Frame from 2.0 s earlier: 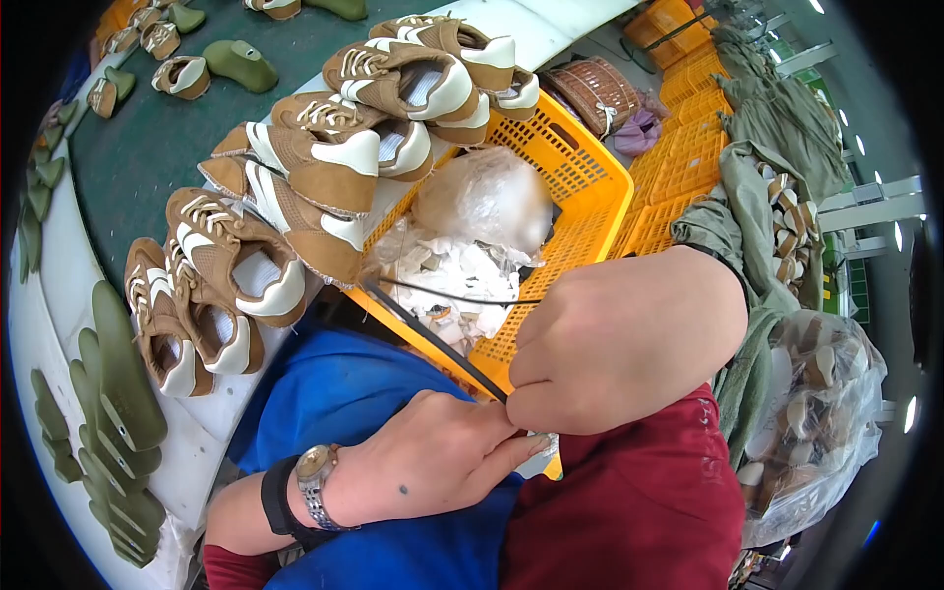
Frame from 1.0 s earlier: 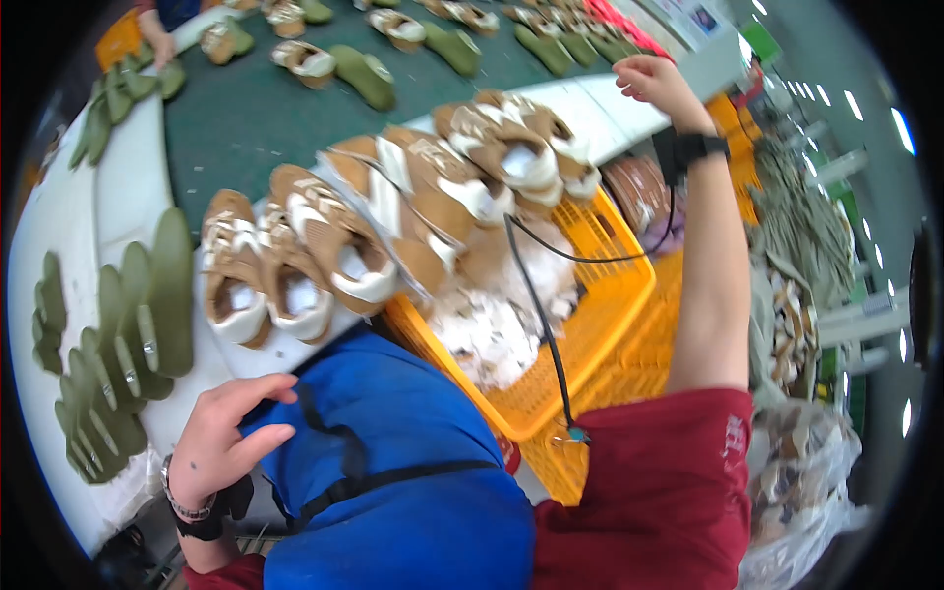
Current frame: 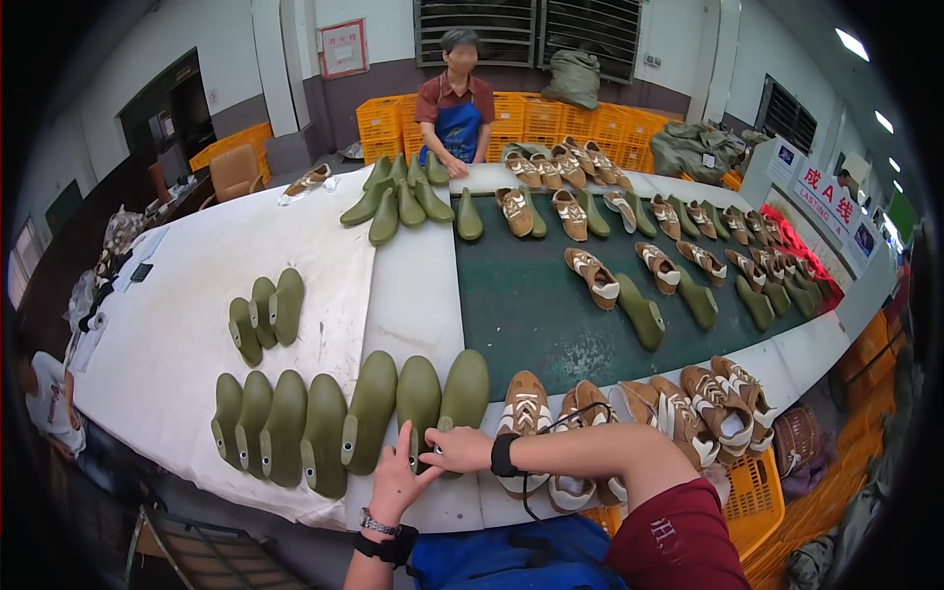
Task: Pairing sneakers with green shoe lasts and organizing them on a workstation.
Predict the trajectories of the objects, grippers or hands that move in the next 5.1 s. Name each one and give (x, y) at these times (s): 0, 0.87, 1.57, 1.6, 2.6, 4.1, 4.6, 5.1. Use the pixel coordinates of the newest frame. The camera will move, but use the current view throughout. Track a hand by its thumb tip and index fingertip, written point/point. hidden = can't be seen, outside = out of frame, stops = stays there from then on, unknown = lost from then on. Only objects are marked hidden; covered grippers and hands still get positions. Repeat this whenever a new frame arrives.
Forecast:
green shoe last: (463, 398) (546, 299) (575, 310) (572, 308) (604, 315) stops
green shoe last: (417, 401) (444, 365) (480, 323) (478, 323) (517, 326) stops
brown and white sneaker: (524, 420) (524, 420) (524, 420) (524, 420) (524, 434) (441, 412) stops
brown and white sneaker: (594, 428) (594, 428) (594, 428) (594, 428) (594, 428) (545, 274) (573, 276) (573, 276)
left hand: (443, 472)/(404, 428) (444, 383)/(434, 357) (481, 336)/(473, 317) (480, 335)/(471, 316) (505, 497)/(506, 471) (453, 475)/(446, 454) (447, 466)/(433, 450) (449, 462)/(434, 449)
right hand: (426, 459)/(433, 444) (554, 305)/(559, 302) (580, 340)/(577, 337) (580, 339)/(577, 337) (658, 518)/(662, 488) (548, 302)/(543, 288) (540, 258)/(521, 251) (896, 411)/(901, 331)

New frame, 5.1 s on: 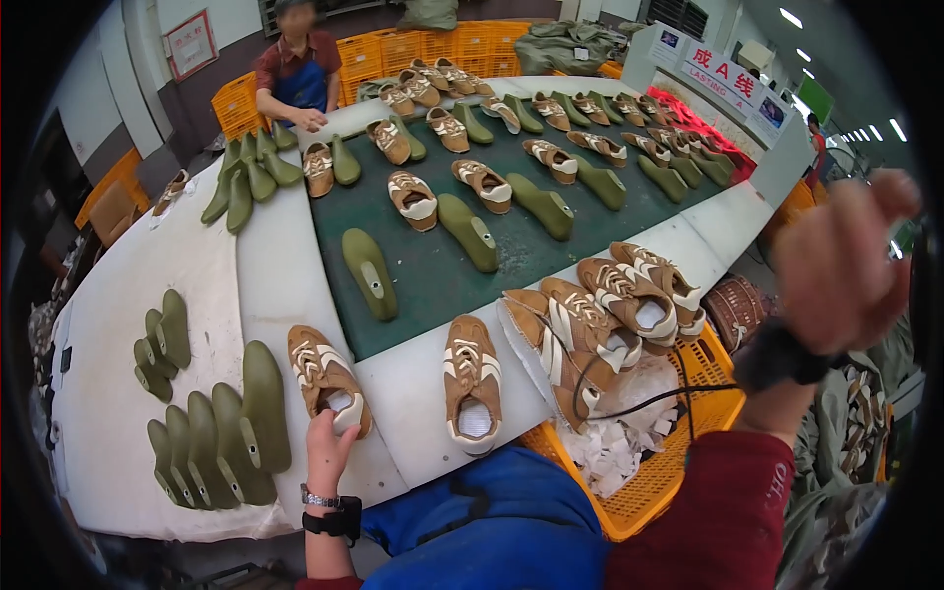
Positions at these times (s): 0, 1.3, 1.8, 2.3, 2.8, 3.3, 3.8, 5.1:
green shoe last: (265, 406) (265, 406) (265, 406) (265, 406) (265, 406) (261, 400) (340, 390) (361, 379)
green shoe last: (239, 442) (239, 442) (239, 442) (239, 442) (239, 442) (239, 442) (239, 442) (324, 403)
green shoe last: (209, 450) (209, 450) (209, 450) (209, 450) (209, 450) (209, 450) (209, 450) (284, 397)
green shoe last: (184, 456) (184, 456) (184, 456) (184, 456) (184, 456) (184, 456) (184, 456) (261, 426)
brown and white sneaker: (327, 381) (338, 369) (339, 365) (336, 234) (344, 228) stops
brown and white sneaker: (472, 383) (472, 383) (472, 383) (477, 378) (477, 380) (455, 378) (447, 370) (447, 370)
left hand: (356, 430)/(337, 421) (383, 415)/(367, 384) (373, 409)/(357, 397) (355, 270)/(346, 243) (286, 362)/(263, 314) (286, 437)/(245, 415) (315, 441)/(279, 414) (264, 444)/(237, 426)
right hand: (893, 312)/(882, 183) (491, 427)/(463, 406) (445, 454)/(428, 440) (512, 462)/(486, 441) (481, 453)/(481, 438) (469, 438)/(460, 416) (348, 432)/(336, 397) (334, 413)/(330, 379)

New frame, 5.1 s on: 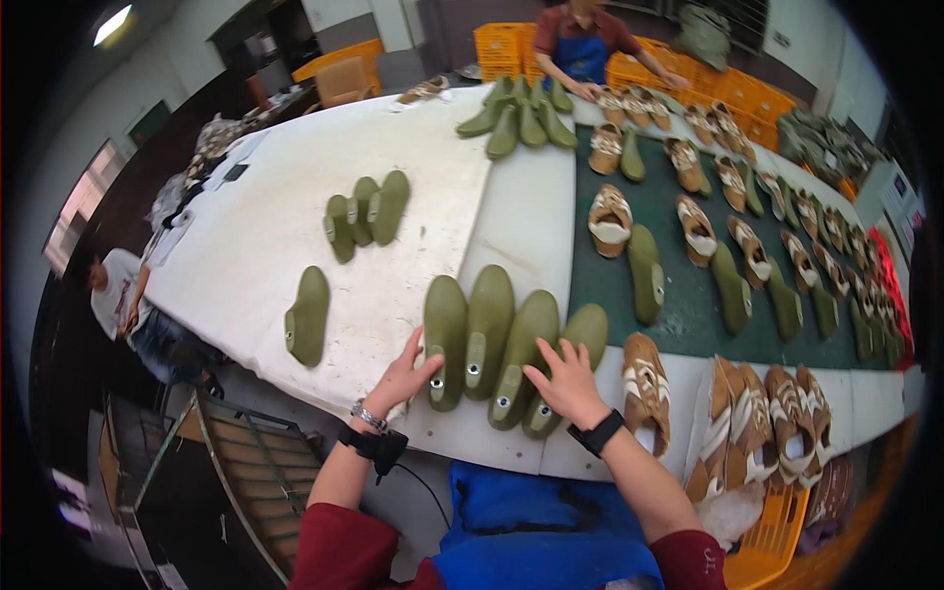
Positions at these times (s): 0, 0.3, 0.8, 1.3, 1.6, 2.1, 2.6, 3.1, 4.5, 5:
green shoe last: (307, 314) (307, 320) (430, 254) (550, 229) stops
green shoe last: (389, 206) (389, 206) (389, 206) (389, 206) (387, 210) (466, 216) (512, 223) stops
green shoe last: (363, 209) (363, 209) (363, 209) (363, 209) (364, 198) (438, 199) (478, 215) stops
green shoe last: (339, 227) (339, 227) (339, 227) (339, 227) (339, 227) (339, 227) (339, 226) (410, 219) (443, 224) (443, 224)
brown and white sneaker: (645, 392) (645, 392) (645, 392) (645, 392) (645, 392) (645, 392) (645, 392) (645, 392) (620, 391) (609, 385)
brown and white sneaker: (714, 428) (714, 428) (714, 428) (714, 428) (714, 428) (714, 428) (714, 428) (714, 428) (672, 425) (658, 408)
brown and white sneaker: (752, 425) (752, 425) (752, 425) (752, 425) (752, 425) (752, 425) (752, 425) (752, 425) (711, 409) (742, 400)
left hand: (437, 358)/(417, 326) (307, 339)/(288, 322) (423, 277)/(402, 246) (423, 216)/(405, 193) (379, 215)/(360, 221) (459, 226)/(438, 233) (343, 234)/(326, 217) (394, 236)/(397, 218) (611, 468)/(621, 441) (617, 471)/(626, 444)
right hand: (528, 372)/(542, 342) (536, 383)/(544, 356) (540, 380)/(548, 356) (545, 393)/(554, 370) (542, 395)/(550, 373) (535, 392)/(544, 371) (529, 396)/(539, 375) (526, 391)/(537, 372) (694, 465)/(707, 455) (721, 455)/(734, 443)

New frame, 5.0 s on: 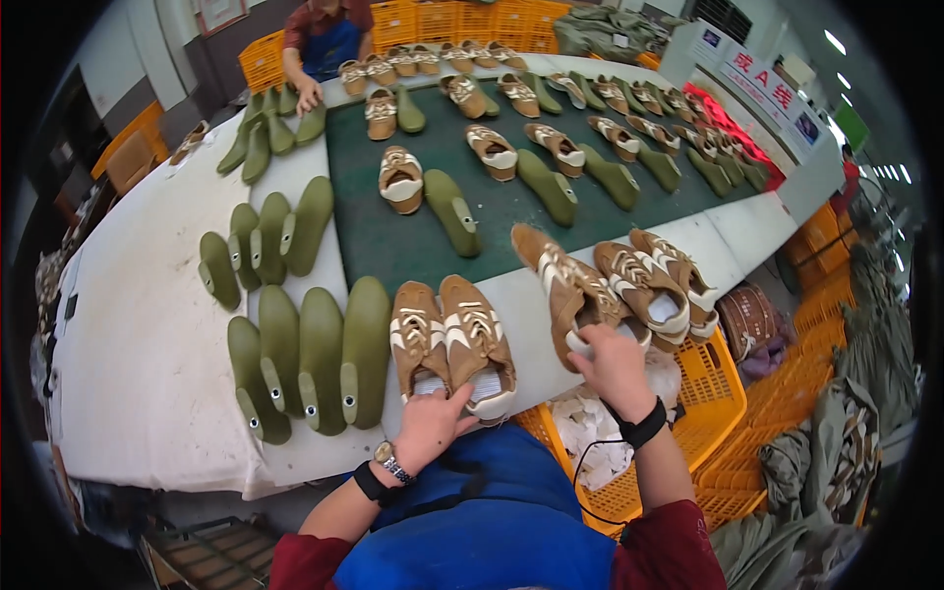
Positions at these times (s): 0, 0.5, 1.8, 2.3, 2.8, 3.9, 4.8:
green shoe last: (307, 224) (307, 224) (307, 224) (307, 224) (307, 224) (307, 224) (400, 226)
brown and white sneaker: (568, 295) (541, 317) stops
brown and white sneaker: (612, 310) (592, 300) (530, 319) (531, 311) stops
left hand: (474, 420)/(467, 392) (468, 417)/(461, 387) (324, 385)/(297, 358) (486, 420)/(494, 369) (437, 432)/(442, 389) (224, 441)/(203, 428) (216, 448)/(199, 432)
right hand: (574, 358)/(583, 340) (610, 339)/(614, 329) (568, 380)/(564, 353) (641, 328)/(642, 311) (693, 336)/(690, 332) (313, 174)/(320, 175) (407, 249)/(401, 234)

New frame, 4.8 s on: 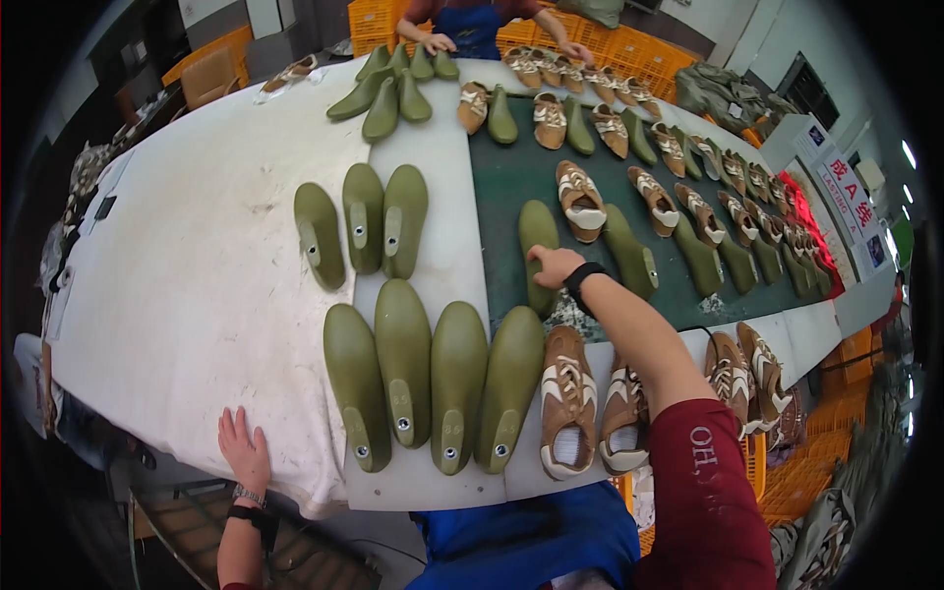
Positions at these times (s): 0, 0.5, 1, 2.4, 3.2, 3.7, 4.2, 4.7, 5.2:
green shoe last: (538, 251) (520, 241) (551, 251) stops
brown and white sneaker: (683, 391) (683, 391) (683, 391) (691, 404) (588, 131) (494, 207) (500, 189) (545, 201) (545, 201)
left hand: (255, 434)/(238, 411) (253, 430)/(235, 410) (256, 400)/(235, 377) (583, 474)/(601, 450) (449, 430)/(428, 407) (454, 443)/(433, 413) (448, 439)/(429, 410) (451, 433)/(433, 404) (556, 485)/(578, 451)
right hand: (540, 277)/(533, 258) (524, 270)/(519, 259) (756, 172)/(738, 138) (691, 441)/(694, 415) (624, 149)/(613, 134) (497, 248)/(499, 238) (516, 211)/(505, 196) (844, 487)/(844, 460) (693, 468)/(698, 448)

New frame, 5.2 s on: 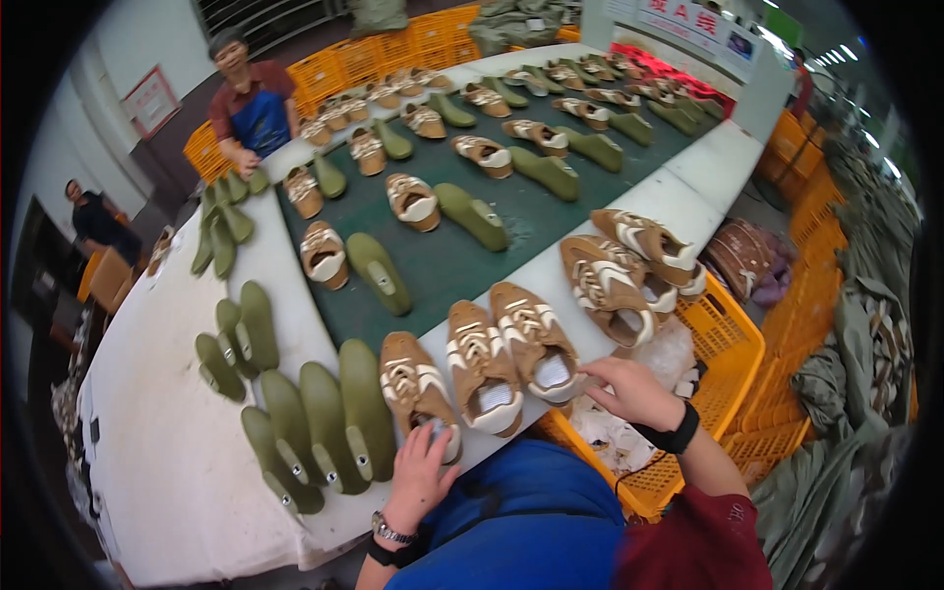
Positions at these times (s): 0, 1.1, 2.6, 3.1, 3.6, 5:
brown and white sneaker: (537, 341) (542, 380) stops
brown and white sneaker: (606, 289) (498, 364) hidden (484, 359) stops
brown and white sneaker: (642, 280) (642, 280) hidden (622, 278) (575, 318) (575, 318)
brown and white sneaker: (680, 274) (680, 274) (680, 274) (680, 274) (660, 256) (604, 283)
left hand: (457, 470)/(450, 434) (460, 466)/(452, 432) (482, 449)/(480, 432) (454, 479)/(447, 439) (448, 476)/(441, 439) (442, 477)/(440, 439)
right hand: (592, 393)/(585, 370) (559, 370)/(553, 355) (456, 326)/(448, 319) (650, 297)/(650, 275) (674, 297)/(680, 292) (625, 336)/(617, 319)

